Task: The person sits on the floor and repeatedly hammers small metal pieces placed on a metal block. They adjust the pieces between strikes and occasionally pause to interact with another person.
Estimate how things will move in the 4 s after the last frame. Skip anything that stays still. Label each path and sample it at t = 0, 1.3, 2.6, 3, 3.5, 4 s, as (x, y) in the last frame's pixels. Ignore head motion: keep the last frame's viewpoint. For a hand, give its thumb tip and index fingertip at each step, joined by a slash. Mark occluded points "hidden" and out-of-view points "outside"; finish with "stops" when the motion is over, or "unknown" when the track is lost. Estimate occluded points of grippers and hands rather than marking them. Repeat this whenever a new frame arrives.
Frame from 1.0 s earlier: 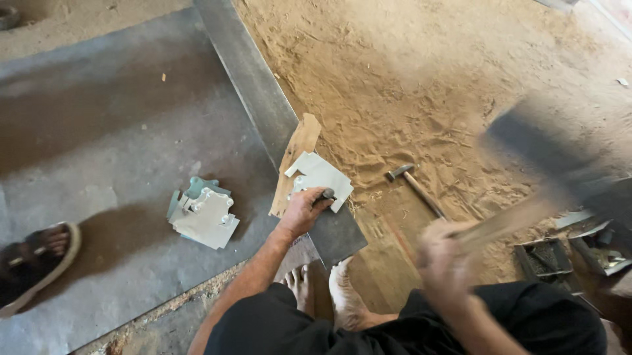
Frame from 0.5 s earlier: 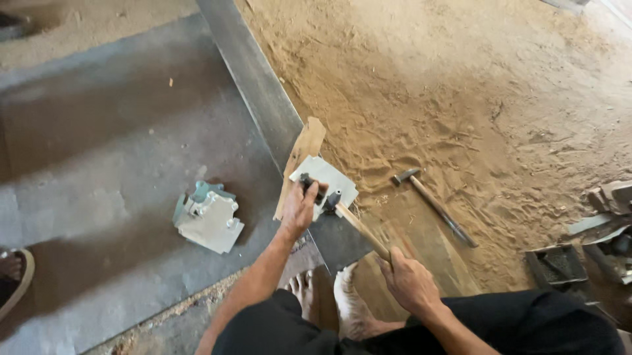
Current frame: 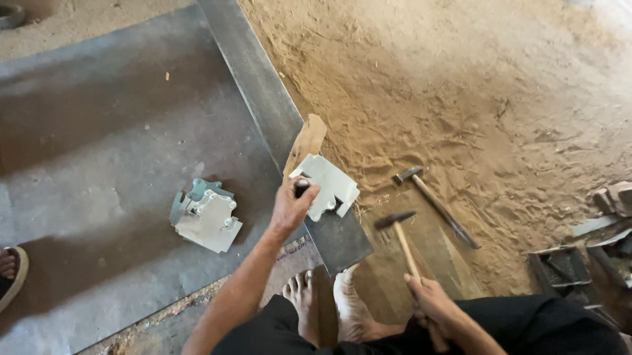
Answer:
cross-peen hammer with light wooden handle: (412, 266) (405, 229) (409, 282) (429, 219) (412, 184) (389, 208)
short steel punch: (301, 186) hidden (323, 196) (321, 189) stops
notched silver sheet metal plate: (326, 183) (324, 181) (325, 174) (324, 168) stops
left hand: (318, 187)/(314, 191) (309, 216)/(310, 200) (332, 202)/(331, 197) (332, 197)/(332, 189) stops
right hand: (404, 276)/(412, 293) (354, 196)/(351, 197) (391, 237)/(408, 235) (432, 252)/(442, 251) (421, 216)/(434, 222) (402, 233)/(416, 240)

